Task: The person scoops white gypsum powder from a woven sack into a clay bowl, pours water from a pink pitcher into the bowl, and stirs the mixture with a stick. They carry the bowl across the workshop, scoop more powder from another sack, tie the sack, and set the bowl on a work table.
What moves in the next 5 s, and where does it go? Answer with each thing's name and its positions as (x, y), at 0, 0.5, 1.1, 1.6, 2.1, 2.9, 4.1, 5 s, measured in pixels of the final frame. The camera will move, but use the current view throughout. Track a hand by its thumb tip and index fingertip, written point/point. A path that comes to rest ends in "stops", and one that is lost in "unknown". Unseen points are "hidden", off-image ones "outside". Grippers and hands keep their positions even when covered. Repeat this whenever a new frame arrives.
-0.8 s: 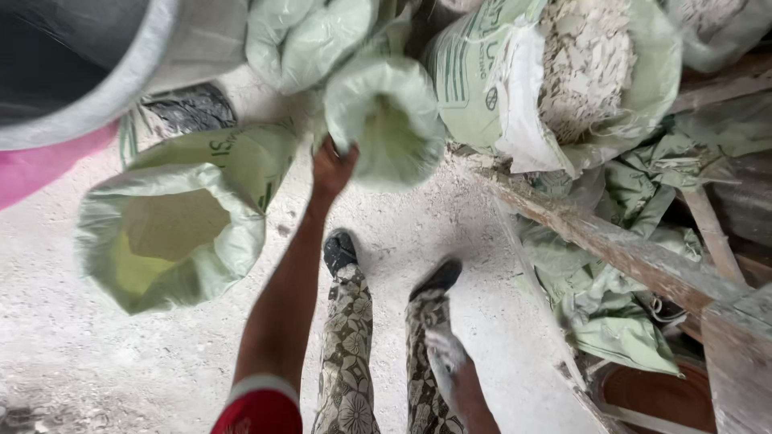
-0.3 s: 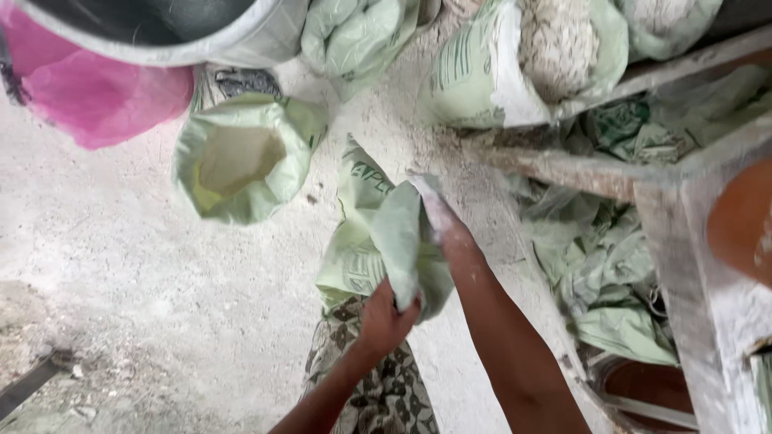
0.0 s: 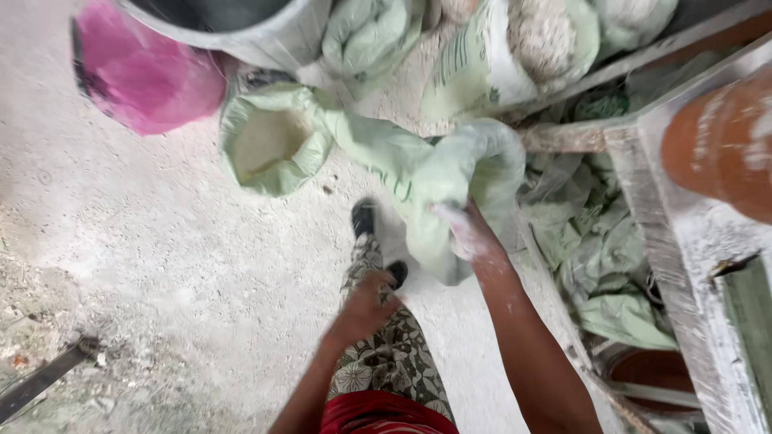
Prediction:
light green gypsum sack with rolled rim: (432, 183) (295, 142) (131, 138) (120, 141) (147, 137) (190, 136) (203, 130) (228, 147)
left hand: (399, 301)/(393, 275) (161, 184)/(165, 180) (21, 241)/(25, 246) (156, 193)/(185, 193) outside/(22, 95) (47, 86)/(69, 85) (101, 108)/(109, 95) (146, 159)/(164, 134)
right hand: (437, 207)/(433, 183) (381, 177)/(361, 145) (87, 235)/(71, 160) (125, 220)/(104, 196) (251, 239)/(213, 225) (227, 226)/(243, 190) (248, 211)/(253, 197) (268, 196)/(273, 182)

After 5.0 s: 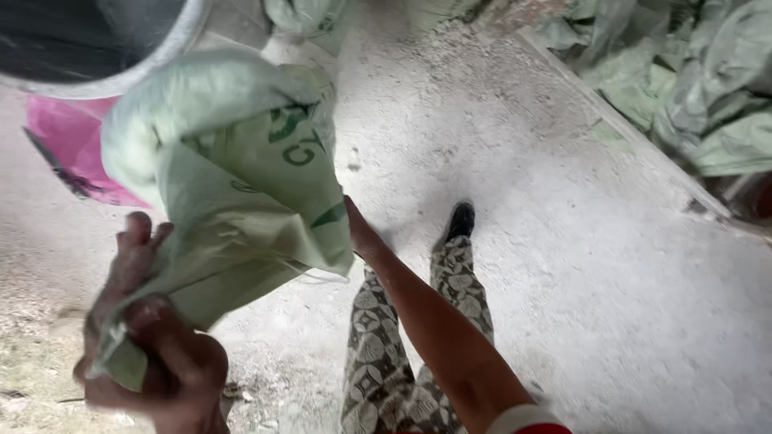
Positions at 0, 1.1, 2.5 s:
light green gypsum sack with rolled rim: (229, 193) (624, 279) hidden
left hand: (131, 285)/(137, 238) (607, 306)/(550, 268) (764, 162)/(715, 138)
right hand: (300, 214)/(298, 196) (578, 349)/(582, 344) outside

